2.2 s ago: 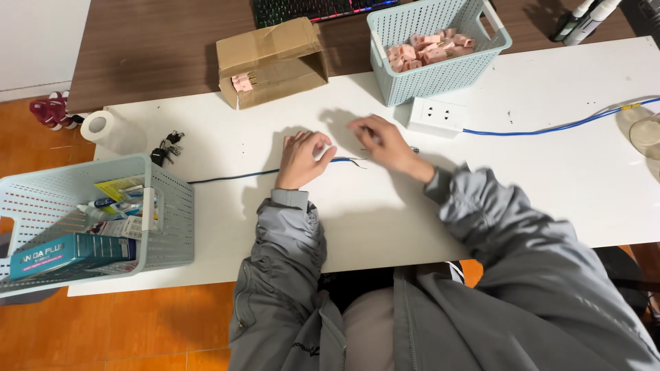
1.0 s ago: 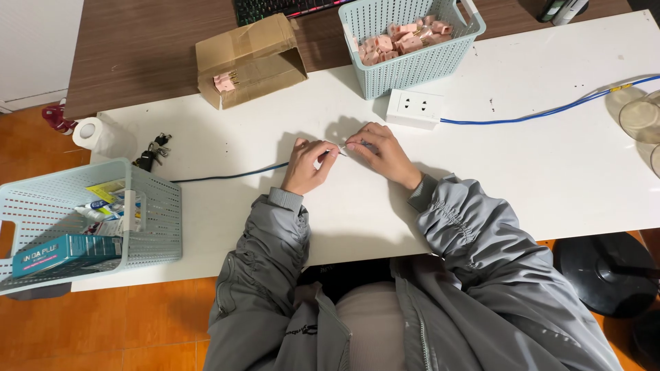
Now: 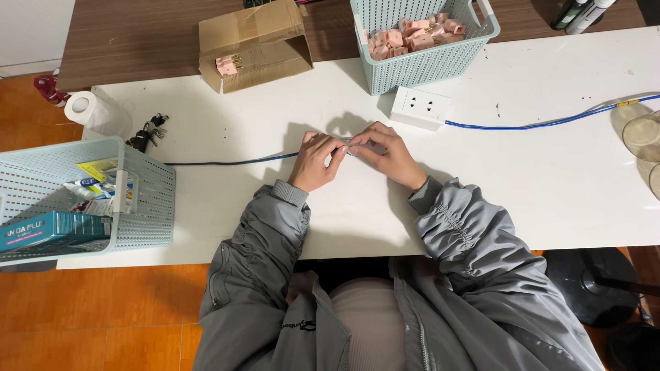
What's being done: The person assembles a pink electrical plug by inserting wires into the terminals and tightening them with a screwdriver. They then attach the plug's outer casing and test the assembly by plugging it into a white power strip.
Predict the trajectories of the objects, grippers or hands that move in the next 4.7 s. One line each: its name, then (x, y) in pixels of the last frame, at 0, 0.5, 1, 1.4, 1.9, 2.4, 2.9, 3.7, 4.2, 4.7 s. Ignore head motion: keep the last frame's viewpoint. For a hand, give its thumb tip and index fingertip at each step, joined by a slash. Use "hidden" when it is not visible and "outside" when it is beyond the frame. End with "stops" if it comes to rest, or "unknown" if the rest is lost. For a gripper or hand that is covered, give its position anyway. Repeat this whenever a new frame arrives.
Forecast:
blue cable with stripped ends: (258, 160) (259, 160) (262, 159) (250, 155) (250, 149) stops
clear-handled screwdriver: (365, 141) (365, 141) (365, 141) (365, 141) (365, 141) (365, 141) (369, 139) (408, 115) (407, 118) (394, 130)
pink plug body with brass pins: hidden hidden hidden hidden hidden (371, 97) (341, 132) (351, 130) (357, 145) (361, 147)
left hand: (346, 148)/(344, 152) (346, 146)/(343, 151) (344, 144)/(338, 150) (321, 135)/(324, 139) (306, 138)/(321, 131) (338, 138)/(338, 116) (340, 135)/(338, 122) (362, 141)/(349, 113) (369, 156)/(363, 132) (369, 157)/(366, 135)
right hand: (351, 150)/(353, 143) (355, 146)/(356, 139) (352, 152)/(359, 154) (380, 38)/(380, 43) (391, 31)/(388, 31) (375, 105)/(381, 90) (352, 152)/(356, 124) (393, 118)/(401, 111) (410, 121)/(420, 97) (389, 134)/(400, 117)

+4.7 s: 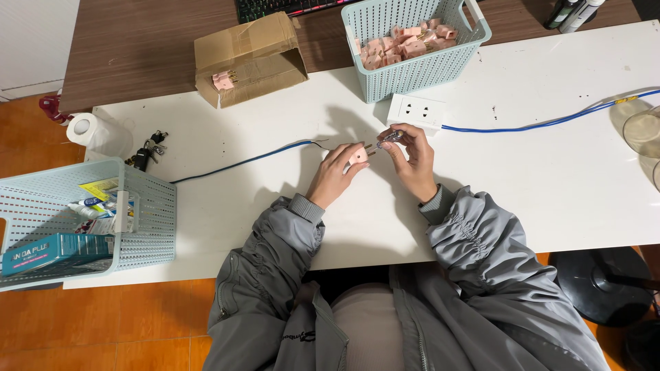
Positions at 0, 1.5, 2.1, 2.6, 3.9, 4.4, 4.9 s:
clear-handled screwdriver: (389, 139) (369, 153) (366, 159) stops
pink plug body with brass pins: (358, 156) (365, 170) stops
left hand: (367, 165)/(362, 143) (372, 177)/(363, 166) (372, 180)/(358, 171) (373, 183)/(361, 170) (367, 179)/(359, 169) stops
right hand: (385, 143)/(395, 125) (364, 158)/(363, 143) (362, 162)/(358, 151) (366, 164)/(359, 148) stops

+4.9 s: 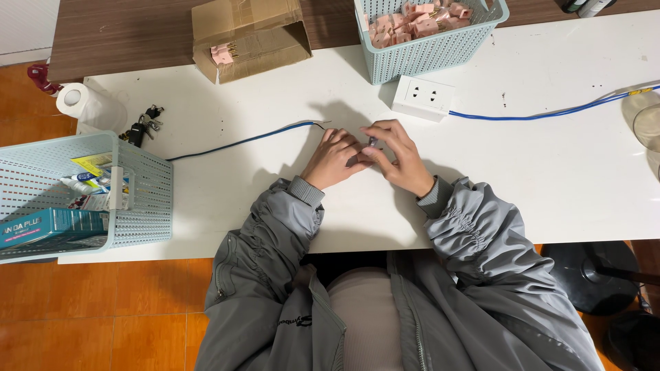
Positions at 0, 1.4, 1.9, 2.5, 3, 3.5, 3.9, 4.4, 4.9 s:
clear-handled screwdriver: (371, 142) (372, 137) (373, 138) (373, 140) (375, 137) (373, 139) (373, 139) (397, 129) (408, 125)
pink plug body with brass pins: (365, 157) (367, 155) (368, 154) (367, 156) (368, 154) (366, 156) (366, 156) (368, 149) (361, 144)
left hand: (368, 165)/(361, 153) (370, 165)/(359, 153) (369, 166)/(362, 151) (369, 164)/(361, 152) (369, 166)/(360, 152) (369, 164)/(361, 151) (368, 165)/(361, 152) (367, 154)/(365, 145) (355, 136)/(362, 124)
right hand: (368, 147)/(364, 128) (371, 144)/(369, 125) (374, 142)/(366, 122) (371, 143)/(367, 125) (376, 142)/(369, 121) (369, 144)/(366, 124) (369, 144)/(367, 124) (403, 127)/(401, 108) (392, 127)/(400, 102)

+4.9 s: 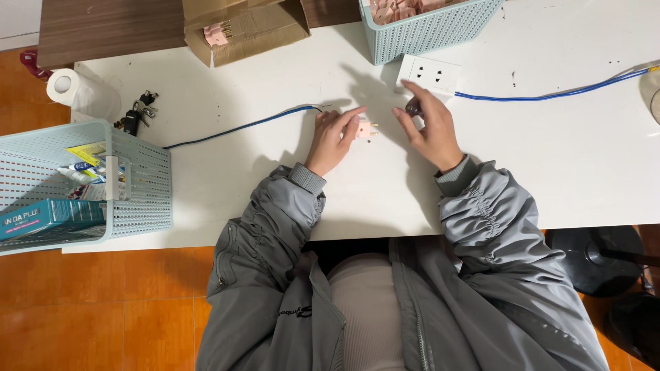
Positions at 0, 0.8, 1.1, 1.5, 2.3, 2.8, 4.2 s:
clear-handled screwdriver: (412, 108) (396, 148) (389, 150) (372, 150) (385, 135) (381, 143) (397, 107)
pink plug body with brass pins: (363, 129) (328, 105) (328, 105) (329, 107) (356, 125) (363, 140) (362, 143)
small dark screw: (369, 141) (369, 141) (369, 141) (346, 130) hidden hidden (356, 121)
left hand: (357, 120)/(364, 107) (313, 100)/(321, 90) (315, 98)/(321, 85) (316, 99)/(324, 89) (346, 112)/(356, 108) (364, 141)/(363, 124) (369, 152)/(365, 139)
right hand: (396, 111)/(404, 83) (379, 149)/(371, 142) (375, 151)/(372, 146) (363, 147)/(360, 141) (363, 144)/(364, 118) (368, 153)/(369, 134) (398, 113)/(391, 98)

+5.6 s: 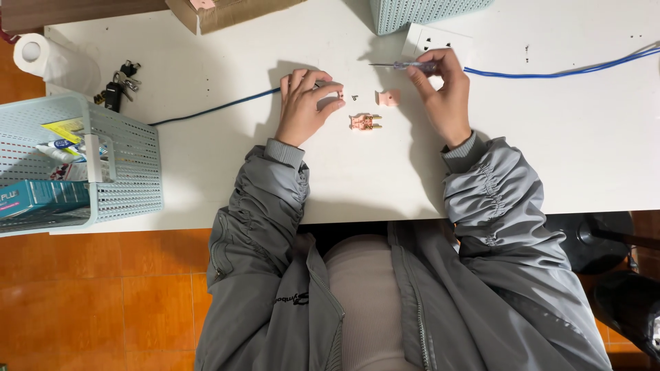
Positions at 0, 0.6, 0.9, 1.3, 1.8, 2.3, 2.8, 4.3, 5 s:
blue cable with stripped ends: (235, 102) (236, 103) (237, 103) (252, 116) (254, 119) (254, 122) stops
clear-handled screwdriver: (406, 65) (393, 79) (390, 83) (384, 89) stops
left hand: (343, 103)/(340, 89) (316, 80)/(306, 82) (312, 77)/(309, 83) (346, 98)/(348, 96) (354, 105)/(356, 104) (356, 108)/(355, 112) (359, 114)/(355, 120) (358, 124)/(360, 116) (361, 117)/(359, 114)
right hand: (409, 69)/(420, 61) (405, 84)/(404, 75) (404, 89)/(404, 75) (381, 94)/(382, 79) (367, 104)/(369, 99) (373, 104)/(374, 101) (369, 117)/(369, 109) (377, 122)/(382, 119) (372, 121)/(374, 117)

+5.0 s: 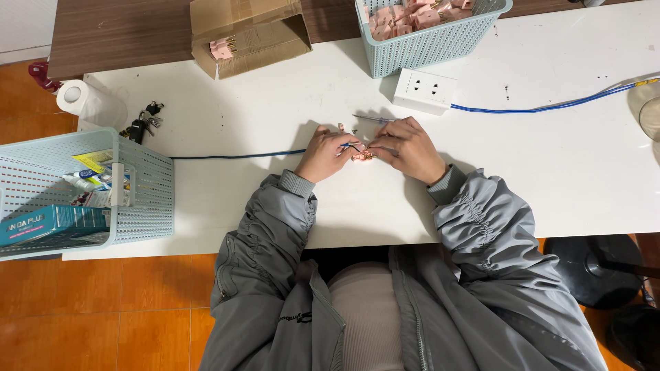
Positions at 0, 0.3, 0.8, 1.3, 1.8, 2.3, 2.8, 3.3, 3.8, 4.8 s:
left hand: (361, 148)/(359, 145) (360, 147)/(358, 148) (360, 146)/(359, 147) (358, 144)/(359, 145) (360, 145)/(359, 144) (348, 136)/(344, 142) (352, 143)/(347, 150) (351, 145)/(347, 151) (352, 146)/(347, 153) (357, 162)/(361, 144)

